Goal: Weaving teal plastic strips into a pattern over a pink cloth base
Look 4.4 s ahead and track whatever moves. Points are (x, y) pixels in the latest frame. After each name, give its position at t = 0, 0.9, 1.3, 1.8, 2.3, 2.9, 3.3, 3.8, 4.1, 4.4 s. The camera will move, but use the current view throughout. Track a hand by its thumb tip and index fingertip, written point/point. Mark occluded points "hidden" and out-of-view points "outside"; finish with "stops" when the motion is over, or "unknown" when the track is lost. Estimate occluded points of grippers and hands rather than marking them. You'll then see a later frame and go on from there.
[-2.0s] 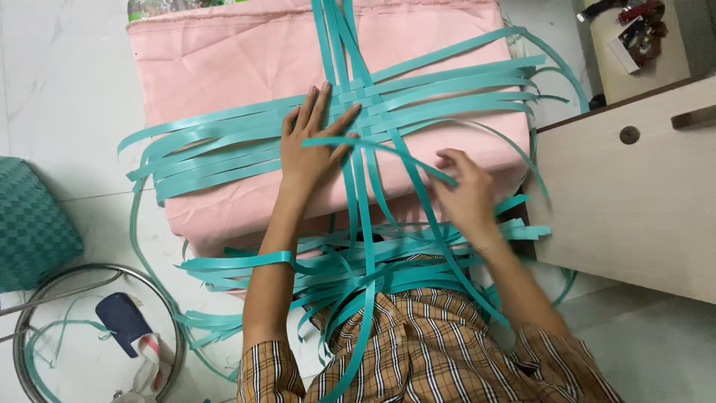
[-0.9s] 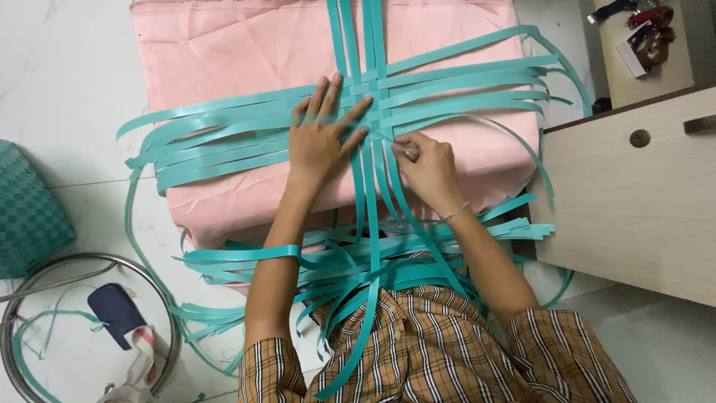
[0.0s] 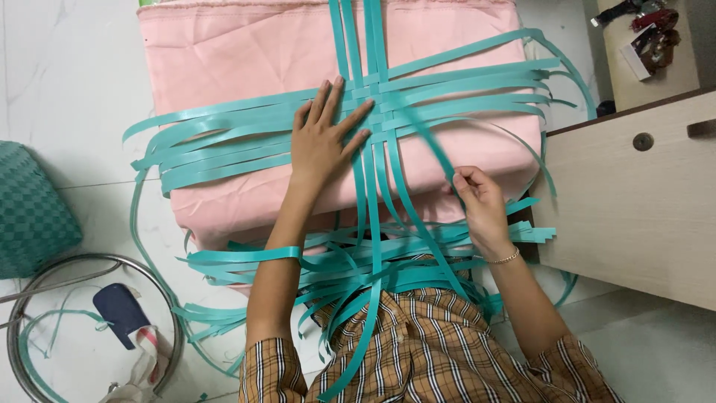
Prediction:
teal plastic strip: (453, 177) (445, 196) (443, 190) (542, 131) (521, 192) (434, 218) (418, 210) (408, 218) (408, 217) (429, 176)
teal plastic strip: (397, 168) (397, 168) (397, 168) (397, 168) (397, 168) (397, 168) (399, 175) (390, 171) (381, 170) (395, 164)
right hand: (454, 175)/(447, 170) (442, 185)/(436, 180) (437, 159)/(436, 144) (534, 134)/(525, 137) (518, 207)/(515, 189) (420, 218)/(427, 209) (400, 217)/(397, 220) (391, 219)/(381, 225) (391, 214)/(387, 227) (421, 178)/(416, 175)

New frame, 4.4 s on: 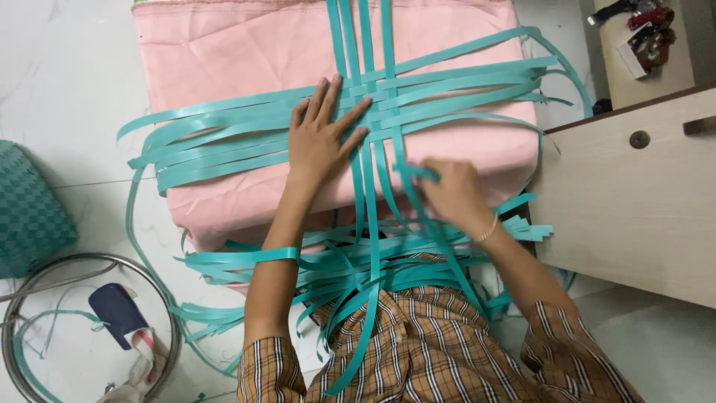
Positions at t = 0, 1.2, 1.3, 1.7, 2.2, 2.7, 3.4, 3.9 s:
teal plastic strip: (427, 175) (410, 166) (402, 162) (400, 151) (409, 102) (397, 77) (442, 153) (417, 140)
right hand: (420, 176)/(414, 173) (394, 166)/(397, 151) (392, 157)/(389, 150) (388, 151)/(386, 158) (410, 108)/(406, 100) (400, 82)/(396, 66) (433, 148)/(434, 136) (392, 146)/(395, 148)

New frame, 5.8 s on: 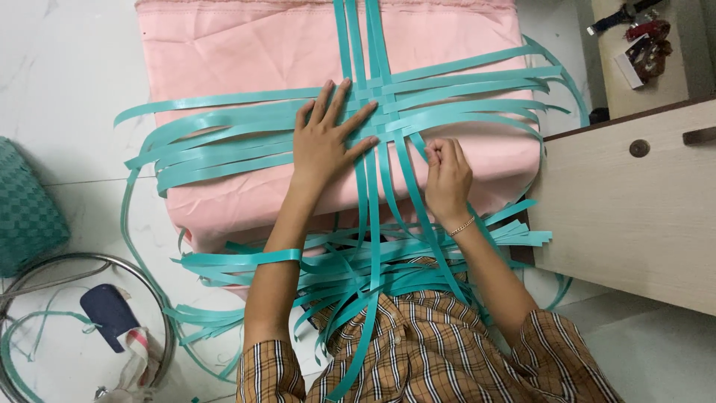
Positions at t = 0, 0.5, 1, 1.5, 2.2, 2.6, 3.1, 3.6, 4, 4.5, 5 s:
teal plastic strip: (426, 154) (429, 153) (442, 155) (453, 160) (441, 137) (443, 138) (431, 134) (471, 172) (458, 173) (439, 127) (424, 125)
right hand: (425, 146)/(429, 153) (429, 146)/(430, 151) (457, 133)/(451, 132) (443, 145)/(448, 139) (432, 140)/(432, 130) (432, 138)/(432, 130) (422, 137)/(428, 131) (457, 166)/(479, 161) (449, 172)/(460, 170) (424, 117)/(431, 117) (407, 120)/(416, 113)

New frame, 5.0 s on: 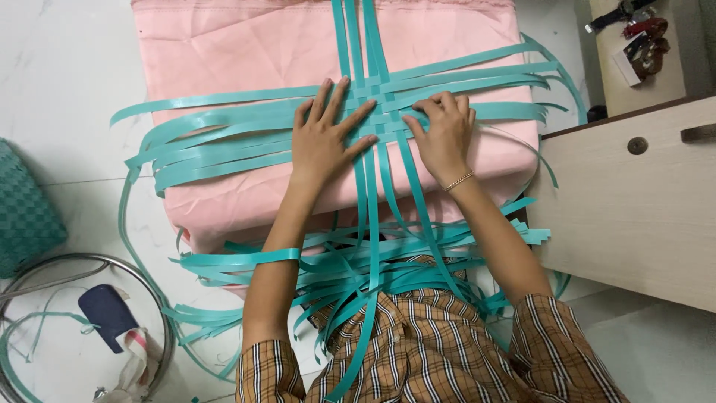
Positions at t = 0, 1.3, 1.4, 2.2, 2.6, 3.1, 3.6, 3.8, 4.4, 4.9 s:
teal plastic strip: (423, 122) (428, 98) (431, 102) (428, 112) (426, 119) (481, 179) stops
right hand: (406, 117)/(414, 110) (421, 90)/(424, 85) (418, 97)/(421, 94) (411, 106)/(410, 104) (415, 111)/(411, 103) (437, 98)/(432, 89) (431, 99)/(432, 80) (433, 88)/(434, 84) (418, 106)/(423, 86) (415, 113)/(420, 90)

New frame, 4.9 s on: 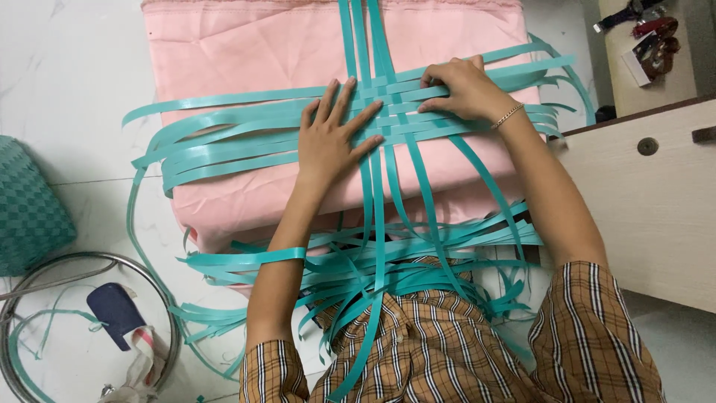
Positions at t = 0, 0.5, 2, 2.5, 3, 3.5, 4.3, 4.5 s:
teal plastic strip: (487, 179) (487, 179) (487, 179) (487, 179) (487, 179) (487, 179) (480, 166) (475, 165)
right hand: (421, 114)/(426, 90) (422, 116)/(421, 85) (427, 99)/(423, 85) (434, 102)/(425, 84) (446, 85)/(432, 70) (441, 107)/(430, 88) outside (433, 20)/(436, 4)

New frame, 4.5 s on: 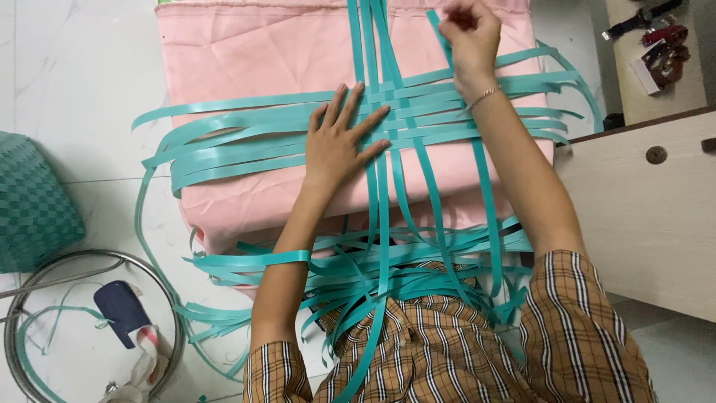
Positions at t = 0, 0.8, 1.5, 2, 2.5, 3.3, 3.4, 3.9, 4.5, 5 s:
teal plastic strip: (482, 170) (475, 165) (459, 167) (488, 178) (494, 186) (487, 175) (487, 175) (486, 192) (481, 198) (437, 173)
right hand: (442, 26)/(445, 10) (444, 71)/(443, 36) (436, 58)/(436, 78) (443, 78)/(445, 84) (453, 91)/(454, 108) (449, 92)/(456, 107) (449, 90)/(455, 102) (446, 73)/(461, 56) (479, 205)/(473, 213) (424, 161)/(421, 176)

